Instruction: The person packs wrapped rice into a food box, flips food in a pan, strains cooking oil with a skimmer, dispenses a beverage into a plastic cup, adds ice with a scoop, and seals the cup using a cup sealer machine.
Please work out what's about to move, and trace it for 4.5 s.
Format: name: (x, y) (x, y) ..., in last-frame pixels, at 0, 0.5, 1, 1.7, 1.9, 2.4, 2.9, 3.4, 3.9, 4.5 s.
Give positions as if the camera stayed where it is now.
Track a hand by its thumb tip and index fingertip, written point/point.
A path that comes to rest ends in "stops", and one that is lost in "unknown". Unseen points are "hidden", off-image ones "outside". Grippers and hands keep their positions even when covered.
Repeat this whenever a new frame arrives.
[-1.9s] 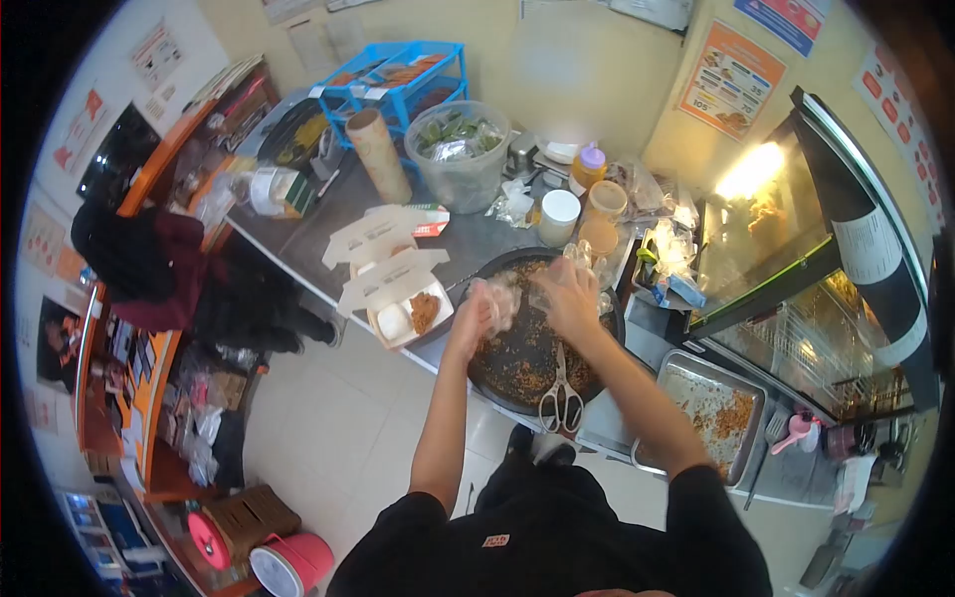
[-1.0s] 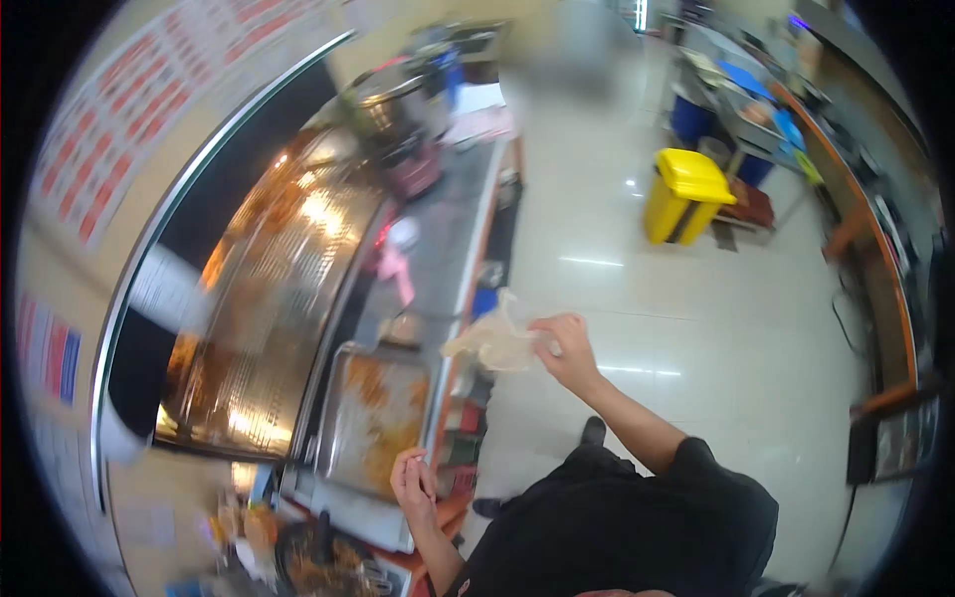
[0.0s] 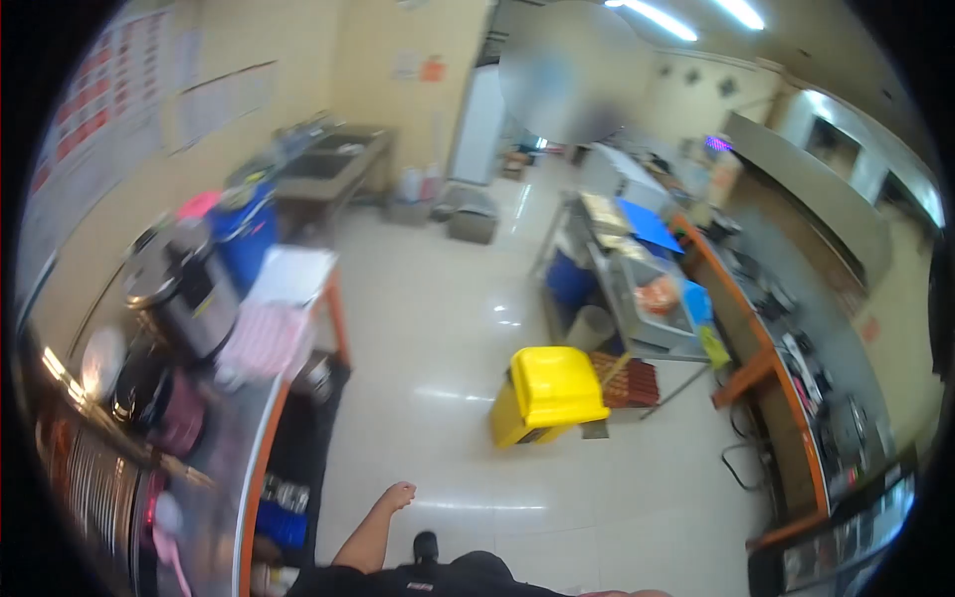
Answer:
clear plastic glove: (555, 539) (531, 441) (553, 283) (547, 264) (551, 277) (553, 322) hidden hidden hidden hidden
left hand: (416, 488)/(417, 490) (387, 418)/(391, 426) (384, 344)/(384, 350) (437, 259)/(435, 266) (410, 278)/(406, 285) (413, 270)/(413, 275) (483, 277)/(476, 267) (353, 357)/(341, 368) outside outside
right hand: (551, 554)/(562, 542) (549, 446)/(556, 437) (564, 295)/(572, 289) (552, 279)/(561, 275) (554, 291)/(561, 289) (530, 323)/(529, 328) (470, 264)/(460, 270) (328, 375)/(327, 386) outside unknown

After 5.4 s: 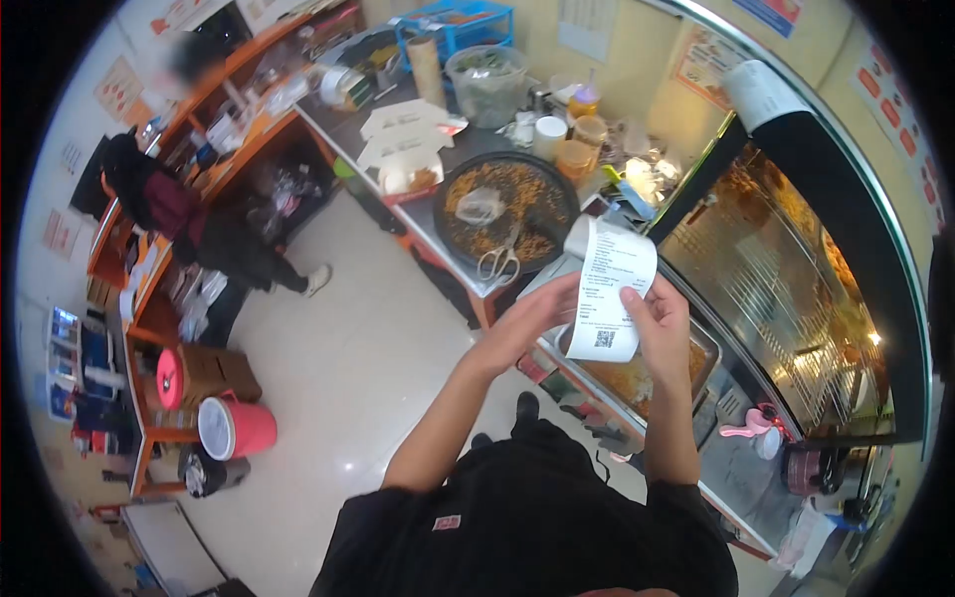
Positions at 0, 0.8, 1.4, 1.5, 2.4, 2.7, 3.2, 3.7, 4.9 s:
white paper receipt: (609, 291) (557, 332) (805, 290) (827, 246) (866, 278) (917, 413) hidden hidden hidden
clear bowl of rice and greens: (877, 509) (877, 509) (877, 509) (877, 509) (877, 509) (877, 509) (877, 509) (876, 511) (816, 546)
left hand: (551, 291)/(583, 279) (521, 306)/(574, 294) (894, 369)/(915, 336) (910, 311)/(926, 289) (915, 315)/(919, 301) unknown
right hand: (625, 292)/(620, 269) (577, 428)/(577, 429) (719, 551)/(734, 533) (720, 566)/(730, 553) (777, 564)/(781, 556) (793, 566)/(797, 559) (829, 579)/(829, 575) (870, 526)/(870, 523) (838, 555)/(842, 549)

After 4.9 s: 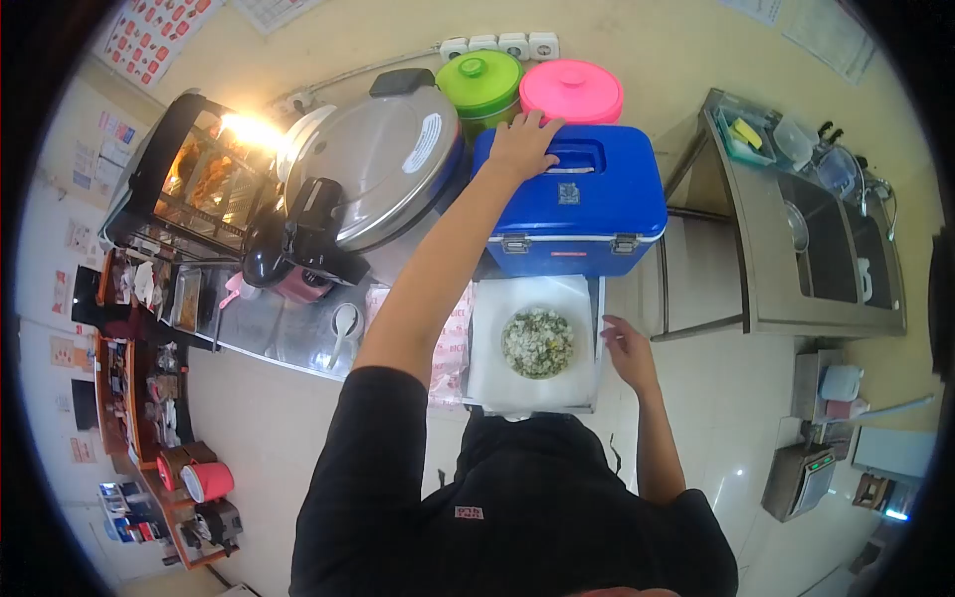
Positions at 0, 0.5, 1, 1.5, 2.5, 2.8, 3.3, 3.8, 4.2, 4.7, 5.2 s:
blue cooler box: (570, 197) (567, 191) (567, 171) (565, 175) (565, 206) stops
wrapped white rice portion: hidden (585, 202) (580, 199) (584, 200) (366, 422) (343, 467) (328, 488) (330, 484) (363, 468) (387, 471) (406, 500)
left hand: (552, 156)/(559, 126) (560, 82)/(567, 58) (572, 202)/(589, 184) (573, 209)/(592, 188) (360, 430)/(361, 416) (337, 474)/(338, 464) (321, 493)/(324, 484) (322, 489)/(326, 480) (357, 469)/(360, 462) (385, 472)/(387, 467) (400, 501)/(405, 497)
right hand: (615, 336)/(610, 317) (643, 143)/(651, 110) (630, 66)/(634, 48) (632, 71)/(636, 53) (522, 362)/(517, 347) (516, 354)/(508, 331) (516, 368)/(515, 361) (532, 345)/(534, 338) (511, 371)/(513, 368) (531, 477)/(518, 468) (537, 358)/(532, 349)

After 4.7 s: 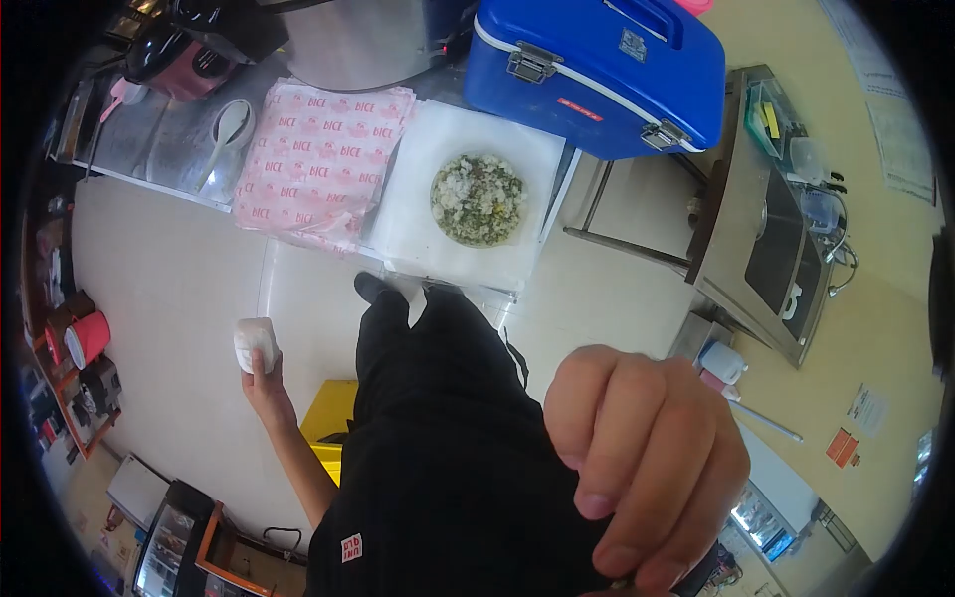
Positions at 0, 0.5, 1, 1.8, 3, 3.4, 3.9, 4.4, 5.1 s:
clear bowl of rice and greens: (477, 200) (477, 200) (477, 200) (487, 192) (428, 202) (188, 331) (187, 426) (229, 451) (316, 484)
wrapped white rice portion: (255, 345) (275, 378) (327, 434) (401, 471) (430, 479) (429, 488) (449, 498) (413, 522) (425, 521)
left hand: (253, 351)/(256, 338) (271, 385)/(275, 374) (325, 437)/(328, 430) (399, 470)/(402, 469) (430, 480)/(432, 477) (428, 488)/(429, 484) (445, 498)/(448, 495) (411, 525)/(417, 517) (421, 524)/(428, 516)
right hand: (651, 574)/(647, 572) (489, 226)/(486, 212) (509, 221)/(505, 213) (512, 232)/(516, 239) (471, 232)/(458, 214) (228, 394)/(205, 379) (208, 477)/(194, 461) (241, 487)/(226, 471) (312, 513)/(306, 503)

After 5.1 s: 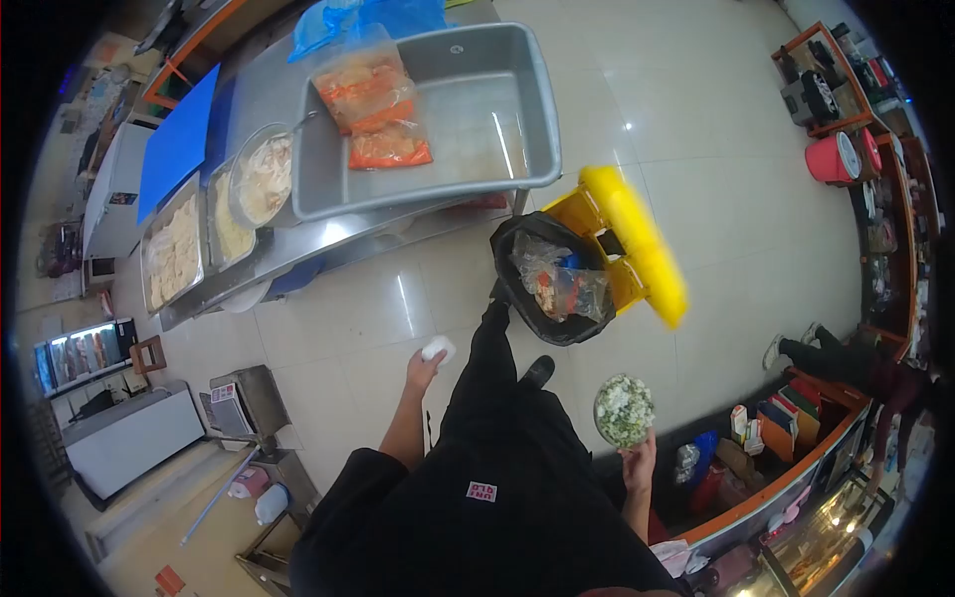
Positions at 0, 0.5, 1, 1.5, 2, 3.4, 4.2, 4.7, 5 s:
clear bowl of rice and greens: (624, 410) (580, 281) (558, 275) (558, 263) hidden (433, 549) outside hidden hidden
wrapped white rice portion: (437, 349) (431, 334) (413, 361) (427, 343) (417, 347) (631, 287) (509, 518) (509, 435) (605, 452)
left hand: (443, 351)/(437, 352) (436, 336)/(428, 339) (420, 364)/(413, 367) (433, 346)/(425, 348) (423, 352)/(416, 353) (620, 300)/(629, 292) (511, 528)/(516, 509) (519, 445)/(511, 424) (609, 462)/(605, 444)
right hand: (637, 441)/(642, 420) (592, 302)/(603, 274) (563, 281)/(575, 270) (568, 278)/(571, 260) (574, 275)/(574, 258) (434, 561)/(427, 558) outside (453, 560)/(456, 553) (522, 558)/(521, 551)

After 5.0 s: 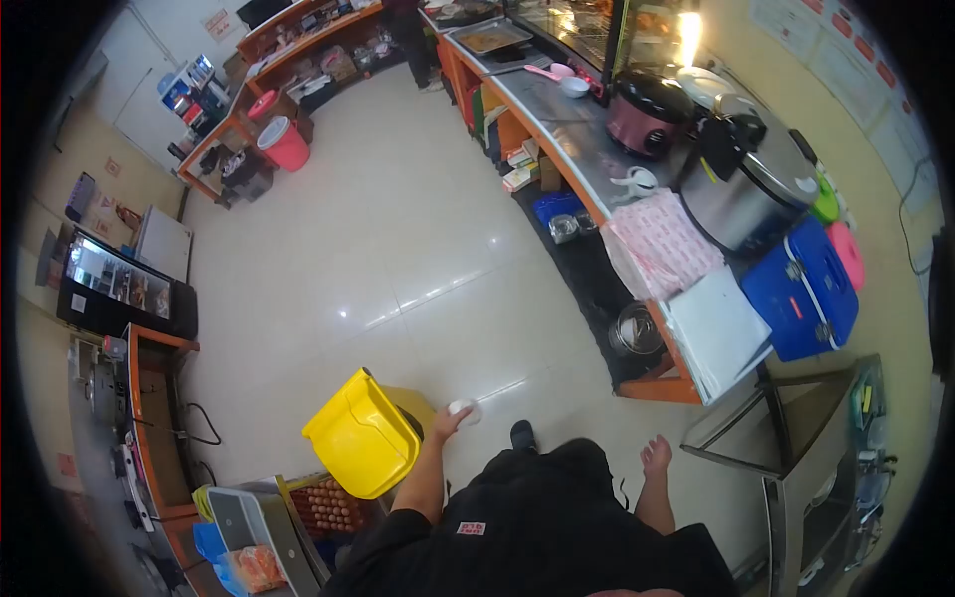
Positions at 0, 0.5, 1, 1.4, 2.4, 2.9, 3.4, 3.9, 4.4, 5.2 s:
wrapped white rice portion: (464, 412) (491, 270) (486, 255) (502, 258) (540, 238) (546, 236) (436, 205) (367, 117) (344, 52) (396, 14)
clear plastic container: (564, 227) (564, 227) (564, 227) (562, 228) (560, 226) (557, 220) (460, 194) (353, 126) (345, 69) (401, 23)
stack of clear plastic containers: (570, 227) (570, 227) (570, 227) (567, 224) (555, 221) (551, 220) (485, 153) hidden hidden hidden
left hand: (470, 408)/(464, 409) (489, 262)/(492, 266) (482, 249)/(488, 254) (500, 252)/(504, 258) (542, 229)/(538, 233) (546, 228)/(546, 233) (442, 186)/(459, 199) (348, 118)/(356, 118) (332, 59)/(333, 63) (389, 10)/(398, 13)
right hand: (662, 436)/(658, 435) (520, 254)/(517, 259) (550, 227)/(552, 220) (553, 232)/(555, 227) (549, 228)/(550, 227) (556, 211)/(556, 211) (464, 186)/(460, 183) (365, 101)/(366, 99) (345, 48)/(346, 48) outside

